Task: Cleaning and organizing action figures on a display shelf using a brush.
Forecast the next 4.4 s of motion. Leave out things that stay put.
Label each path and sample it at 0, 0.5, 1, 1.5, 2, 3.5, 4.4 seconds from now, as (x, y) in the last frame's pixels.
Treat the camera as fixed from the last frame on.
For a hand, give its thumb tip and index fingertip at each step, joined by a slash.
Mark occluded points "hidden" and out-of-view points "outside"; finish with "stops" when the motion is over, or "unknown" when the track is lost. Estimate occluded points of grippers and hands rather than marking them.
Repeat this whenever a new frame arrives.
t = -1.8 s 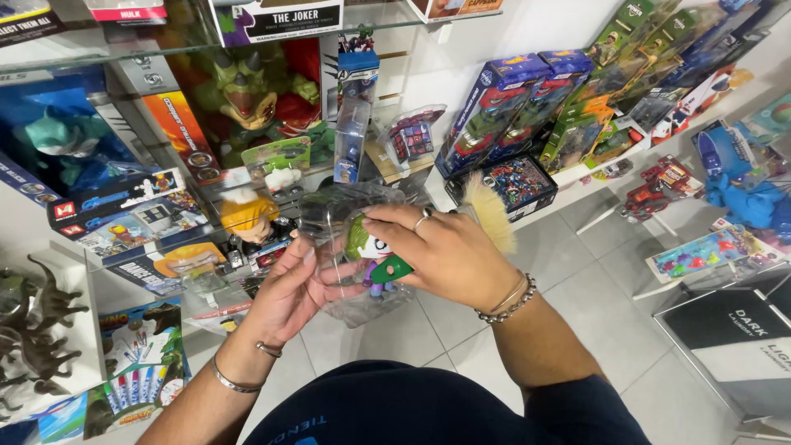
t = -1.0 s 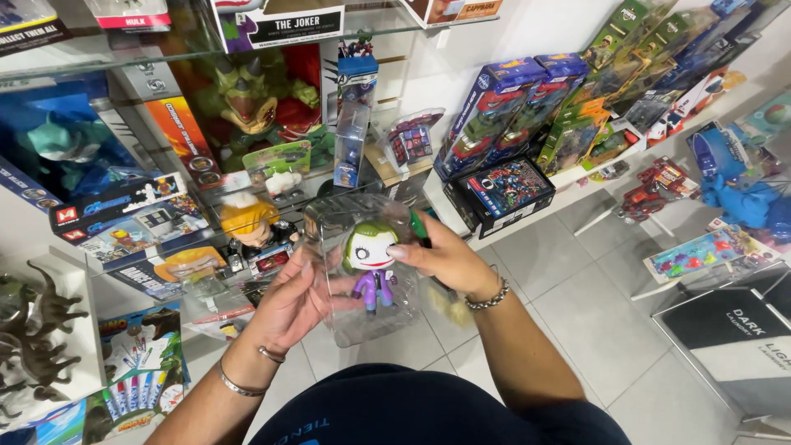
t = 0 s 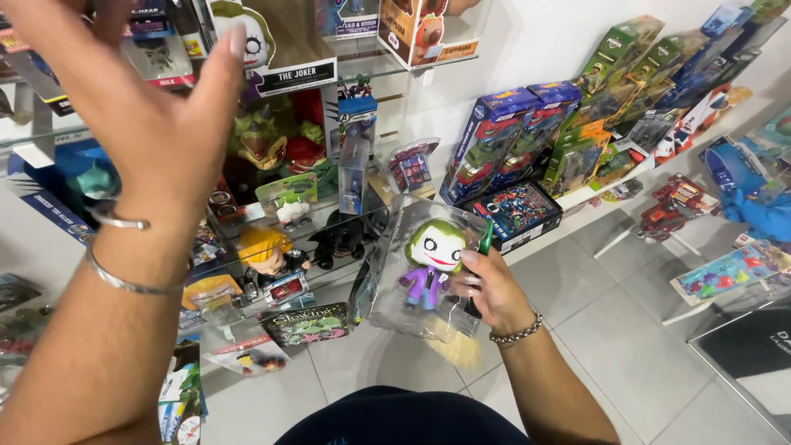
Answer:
green-handled paintbrush: (470, 304) (485, 307) (488, 308) (562, 294) (509, 241) (479, 237) (455, 256)
Joker figure in clear plastic insert: (433, 262) (458, 255) (464, 255) (605, 225) (461, 170) (404, 224) (390, 243)
The Joker Funko Pop box: (274, 44) (307, 105) (337, 158) (362, 205) (375, 270) (356, 292) (371, 331)
right hand: (462, 254)/(450, 249) (487, 251)/(477, 243) (498, 253)/(486, 237) (660, 244)/(636, 185) (513, 176)/(513, 140) (436, 240)/(457, 208) (419, 249)/(426, 230)

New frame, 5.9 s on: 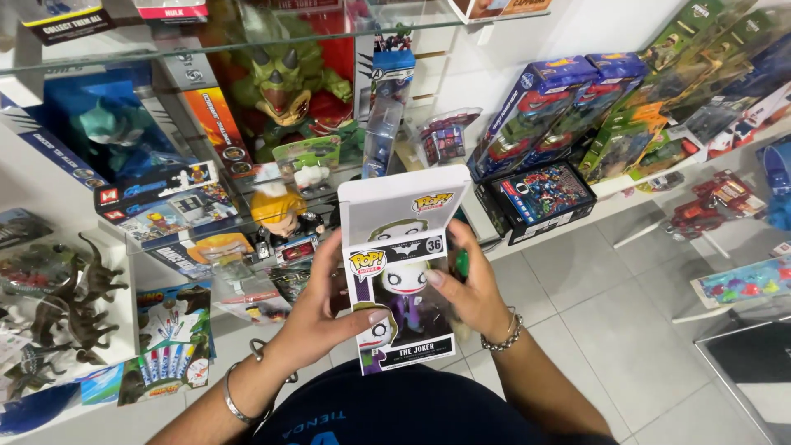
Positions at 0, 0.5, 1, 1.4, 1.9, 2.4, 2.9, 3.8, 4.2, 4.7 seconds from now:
green-handled paintbrush: (462, 266) (475, 284) (486, 287) (502, 306) (503, 315) (491, 288) (481, 268) (471, 267) (480, 260) (469, 260)
Joker figure in clear plastic insert: (404, 287) (407, 271) hidden hidden hidden hidden hidden hidden hidden hidden
The Joker Funko Pop box: (400, 294) (405, 281) (404, 307) (405, 311) (399, 306) (390, 290) (378, 277) (359, 256) (371, 258) (365, 263)
left hand: (381, 314)/(347, 229) (381, 324)/(371, 261) (381, 347)/(363, 295) (381, 361)/(362, 307) (373, 354)/(362, 305) (375, 342)/(365, 303) (366, 341)/(373, 299) (380, 286)/(389, 286) (387, 291)/(390, 288) (401, 303)/(396, 287)
right hand: (427, 272)/(432, 219) (479, 302)/(432, 254) (445, 280)/(432, 253) (458, 300)/(451, 283) (456, 309)/(449, 292) (445, 278)/(440, 270) (439, 254)/(431, 251) (432, 253)/(417, 236) (424, 267)/(416, 250) (415, 264)/(414, 246)

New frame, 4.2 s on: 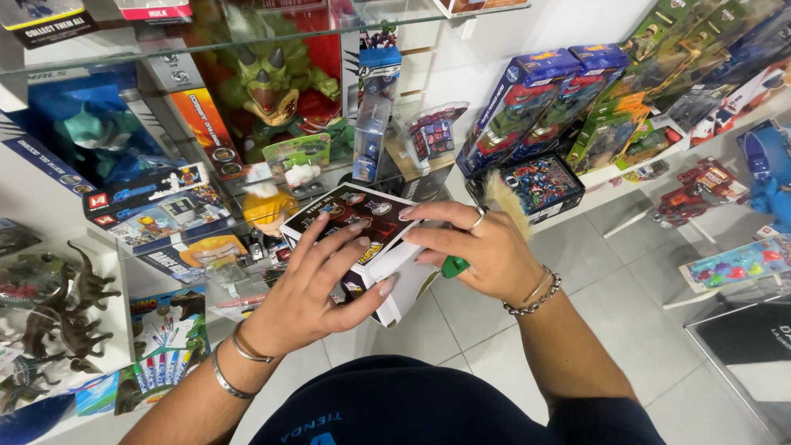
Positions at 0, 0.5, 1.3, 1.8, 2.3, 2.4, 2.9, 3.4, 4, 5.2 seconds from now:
green-handled paintbrush: (472, 245) (462, 245) (482, 237) (484, 254) (482, 256) (481, 256) (468, 263) (461, 266) (471, 265) (453, 267)
The Joker Funko Pop box: (365, 247) (359, 252) (359, 262) (368, 270) (363, 268) (364, 268) (361, 276) (361, 284) (380, 288) (386, 287)
left hand: (382, 279)/(384, 275) (397, 291)/(391, 274) (375, 298)/(380, 299) (378, 307)/(375, 305) (395, 328)/(390, 322) (396, 329)/(389, 318) (398, 339)/(380, 319) (395, 349)/(388, 343) (384, 341)/(392, 350) (369, 311)/(340, 230)
right hand: (417, 254)/(409, 237) (409, 251)/(407, 234) (437, 233)/(434, 213) (446, 248)/(439, 240) (452, 247)/(446, 248) (449, 245)/(446, 245) (441, 250)/(440, 246) (443, 258)/(421, 249) (435, 282)/(418, 266) (435, 308)/(414, 206)

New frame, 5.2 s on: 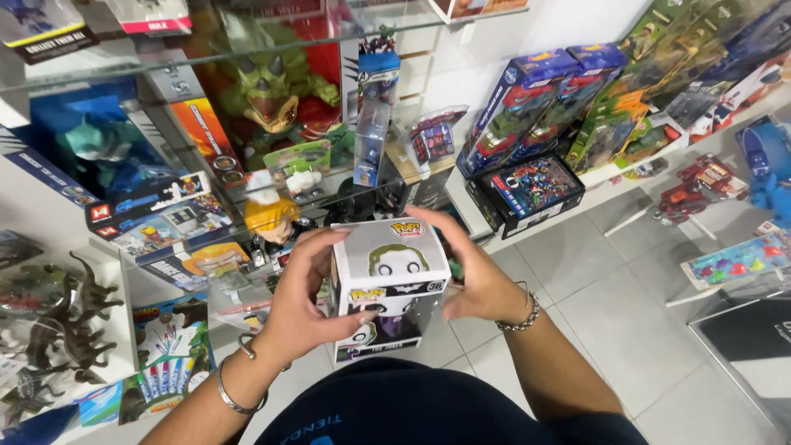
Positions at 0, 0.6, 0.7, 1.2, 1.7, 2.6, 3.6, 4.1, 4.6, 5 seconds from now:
green-handled paintbrush: (455, 269) (465, 249) (463, 253) (479, 210) (396, 1) outside (444, 252) (456, 263) (442, 264) (453, 266)
Joker figure in clear plastic insert: (393, 319) (392, 297) (388, 287) (373, 201) outside outside stops
The Joker Funko Pop box: (388, 290) (383, 291) (379, 284) (363, 174) outside outside stops
capybara figure box: (480, 9) (480, 9) (480, 9) (480, 9) (480, 9) outside (401, 199) (405, 213) (385, 214) (365, 226)
left hand: (372, 315)/(341, 235) (364, 282)/(331, 201) (358, 278)/(320, 191) (276, 259)/(164, 107) (193, 285)/(156, 229) (190, 291)/(177, 271) (374, 302)/(318, 191) (396, 289)/(345, 183) (374, 272)/(323, 186) (312, 214)/(307, 180)
right hand: (437, 311)/(415, 210) (412, 292)/(414, 186) (410, 300)/(417, 175) (398, 219)/(450, 18) outside outside (397, 267)/(473, 180) (412, 258)/(476, 202) (392, 266)/(452, 207) (416, 280)/(433, 213)

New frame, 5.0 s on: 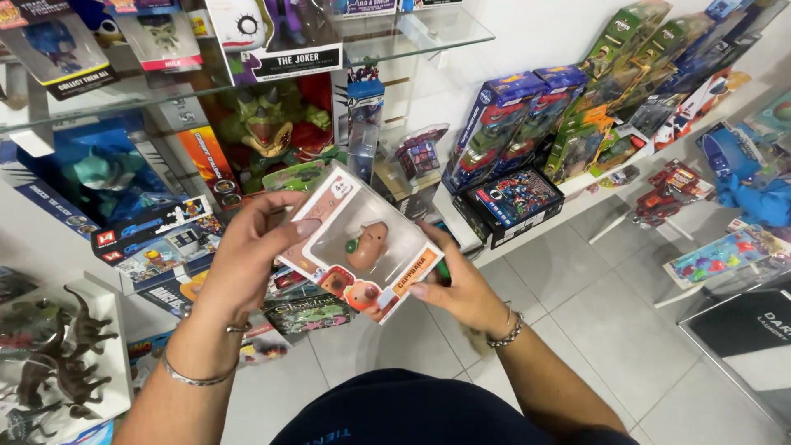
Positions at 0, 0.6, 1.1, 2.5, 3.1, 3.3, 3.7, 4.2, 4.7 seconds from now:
green-handled paintbrush: (445, 274) (431, 308) (465, 313) (483, 262) (487, 222) (485, 225) (463, 261) (471, 275) (452, 261)
capybara figure box: (361, 242) (386, 212) (346, 216) (372, 242) (376, 276) (353, 261) (314, 238) (314, 238) (326, 284)
left hand: (313, 232)/(305, 202) (373, 235)/(320, 175) (327, 236)/(255, 177) (365, 293)/(321, 203) (354, 329)/(330, 241) (348, 320)/(303, 233) (303, 259)/(282, 231) (294, 258)/(299, 251) (292, 299)/(294, 308)
right hand: (412, 289)/(422, 226) (436, 259)/(429, 253) (488, 281)/(461, 292) (512, 267)/(493, 254) (512, 214)/(494, 215) (519, 218)/(499, 218) (481, 258)/(465, 260) (483, 281)/(469, 275) (465, 270)/(451, 265)

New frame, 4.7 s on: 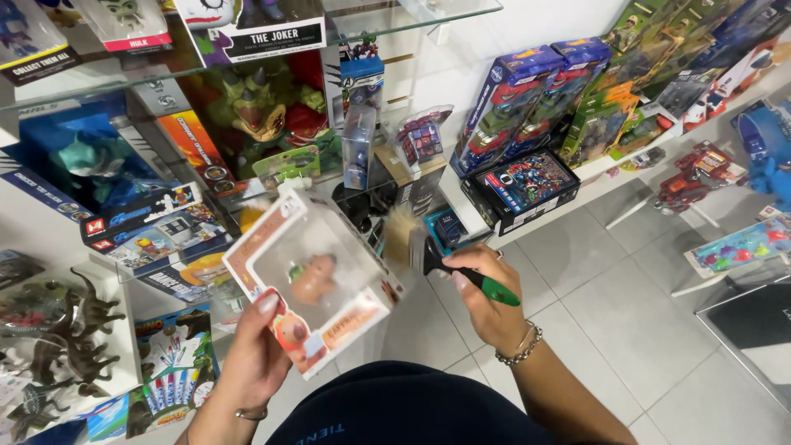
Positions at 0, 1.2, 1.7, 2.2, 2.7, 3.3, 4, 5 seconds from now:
green-handled paintbrush: (445, 263) (530, 54) (481, 58) (236, 137) (43, 45) (83, 118) (196, 311) (390, 262)
capybara figure box: (314, 282) outside outside outside stops
small Hulk keychain box: (126, 22) (126, 22) (126, 22) (126, 22) outside (134, 79) (218, 277) (365, 284)
left hand: (277, 298)/(281, 307) (166, 331)/(141, 309) (72, 370)/(60, 358) (88, 331)/(85, 319) (80, 326)/(82, 321) (97, 324)/(86, 304) (185, 318)/(171, 251) (350, 324)/(356, 269)
right hand: (459, 274)/(444, 267) outside outside (177, 116)/(158, 56) (29, 67)/outside (6, 122)/(43, 42) (147, 332)/(146, 256) (360, 309)/(358, 268)

